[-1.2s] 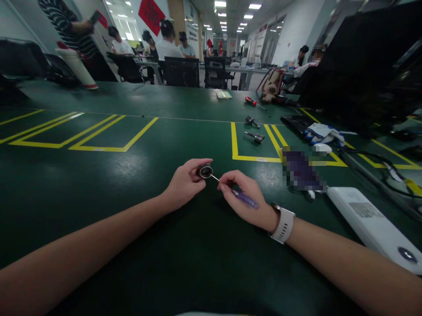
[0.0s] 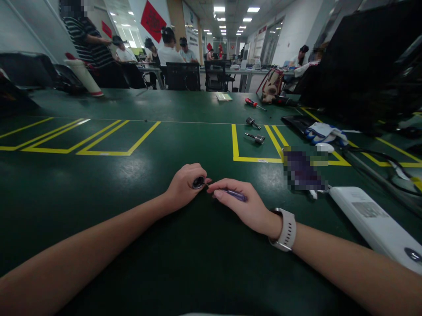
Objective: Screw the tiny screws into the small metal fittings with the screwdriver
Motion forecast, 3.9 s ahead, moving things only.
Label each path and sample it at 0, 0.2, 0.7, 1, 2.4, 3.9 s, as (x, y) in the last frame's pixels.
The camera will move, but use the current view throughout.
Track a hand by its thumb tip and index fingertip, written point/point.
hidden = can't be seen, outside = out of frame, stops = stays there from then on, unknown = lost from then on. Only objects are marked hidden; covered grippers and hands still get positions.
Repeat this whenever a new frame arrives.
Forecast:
purple-handled screwdriver: (231, 194) (233, 183) (232, 187) (231, 191) (237, 188) (230, 197)
right hand: (216, 195)/(207, 190) (222, 184)/(212, 181) (218, 189)/(209, 185) (216, 192)/(207, 187) (223, 184)/(218, 192) (215, 194)/(209, 198)

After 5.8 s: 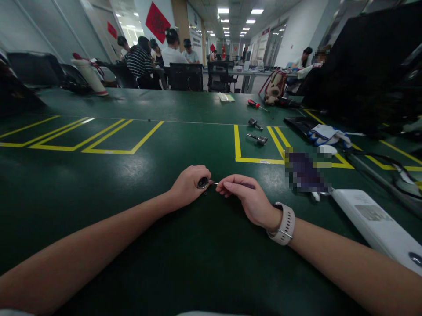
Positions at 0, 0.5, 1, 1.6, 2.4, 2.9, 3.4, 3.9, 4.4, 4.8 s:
purple-handled screwdriver: (237, 185) (241, 184) (239, 187) (232, 197) (235, 194) (236, 184) stops
right hand: (224, 185)/(219, 187) (232, 181)/(229, 187) (227, 185)/(225, 192) (219, 194)/(210, 196) (219, 194)/(212, 197) (224, 184)/(217, 187) (226, 182)/(219, 184) (225, 182)/(219, 184) (226, 181)/(222, 183) (224, 184)/(219, 186)

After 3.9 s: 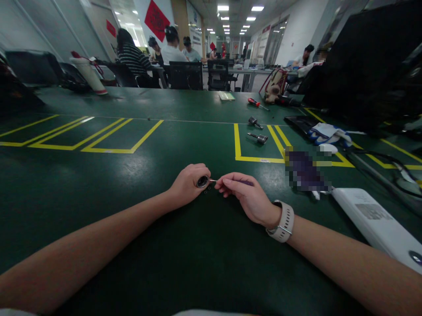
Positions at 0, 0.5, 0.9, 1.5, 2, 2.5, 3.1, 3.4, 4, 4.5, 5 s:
small round metal fitting: (202, 181) (204, 184) (203, 182) (202, 179) (201, 177) (201, 178) (199, 171) (200, 168) (201, 166) (206, 169) (207, 171)
left hand: (209, 181)/(206, 184) (208, 182)/(207, 187) (207, 181)/(207, 185) (207, 178)/(205, 182) (207, 177)/(205, 180) (208, 179)/(205, 181) (202, 174)/(203, 170) (205, 170)/(203, 163) (203, 175)/(208, 158) (209, 175)/(212, 161) (210, 177)/(213, 164)
right hand: (224, 181)/(219, 183) (226, 179)/(222, 182) (224, 182)/(218, 185) (228, 180)/(222, 182) (227, 180)/(224, 187) (228, 182)/(224, 188) (232, 171)/(226, 180) (224, 177)/(220, 190) (228, 179)/(228, 194) (222, 184)/(219, 184) (220, 190)/(213, 183)

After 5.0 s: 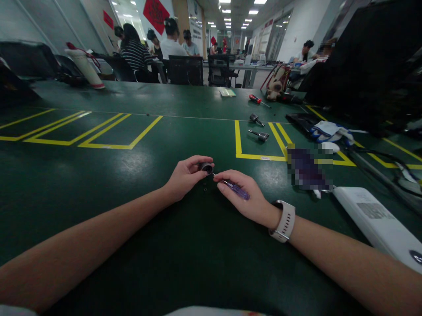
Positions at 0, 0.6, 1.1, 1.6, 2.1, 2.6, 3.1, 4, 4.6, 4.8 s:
purple-handled screwdriver: (233, 187) (237, 187) (238, 183) (241, 183) (234, 187) (229, 189) (230, 189) (230, 190) stops
right hand: (220, 188)/(213, 180) (221, 185)/(216, 187) (223, 180)/(218, 182) (227, 179)/(226, 192) (221, 184)/(213, 184) (217, 189)/(208, 183) (217, 188)/(209, 182) (217, 190)/(208, 183) stops

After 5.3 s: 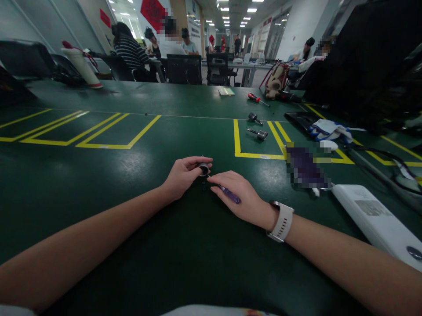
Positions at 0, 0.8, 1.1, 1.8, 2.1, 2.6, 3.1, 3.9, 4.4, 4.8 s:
small round metal fitting: (204, 169) (202, 169) (202, 166) (203, 162) (198, 162) (192, 181) stops
purple-handled screwdriver: (227, 191) (237, 183) (235, 184) (235, 183) (235, 182) (241, 183) (244, 188) (244, 188) (239, 202) (234, 203)
left hand: (208, 169)/(213, 160) (207, 170)/(212, 162) (207, 171)/(208, 159) (207, 168)/(204, 156) (204, 168)/(200, 156) (195, 185)/(193, 172) (193, 183)/(191, 171) (192, 183)/(190, 172) stops
right hand: (214, 191)/(205, 183) (219, 181)/(213, 190) (217, 183)/(212, 192) (220, 179)/(217, 190) (220, 179)/(220, 190) (220, 179)/(223, 193) (219, 182)/(219, 198) (217, 182)/(220, 195) (213, 193)/(221, 206) (209, 193)/(215, 204)

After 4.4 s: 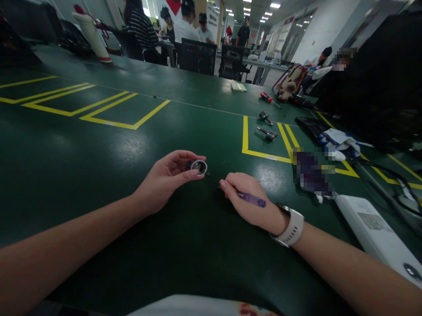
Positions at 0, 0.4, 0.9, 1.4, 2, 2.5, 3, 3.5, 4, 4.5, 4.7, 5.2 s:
small round metal fitting: (198, 168) (198, 169) (200, 176) (200, 180) (200, 181) (197, 170) (199, 171) (201, 173) (203, 178) stops
purple-handled screwdriver: (246, 197) (240, 197) (236, 211) (232, 216) (234, 219) (239, 183) (245, 180) (249, 203) (240, 209) (238, 206) (238, 205) (241, 207)
left hand: (202, 171)/(200, 160) (202, 174)/(199, 161) (204, 181)/(207, 167) (205, 182)/(207, 173) (204, 181)/(206, 174) (201, 176)/(197, 160) (201, 177)/(202, 163) (204, 178)/(202, 164) (204, 183)/(206, 170) stops
right hand: (221, 183)/(227, 198) (216, 183)/(220, 195) (216, 203)/(202, 195) (213, 198)/(201, 195) (215, 201)/(201, 197) (220, 177)/(212, 179) (225, 183)/(218, 193) (226, 188)/(215, 193) (219, 196)/(212, 197) stops

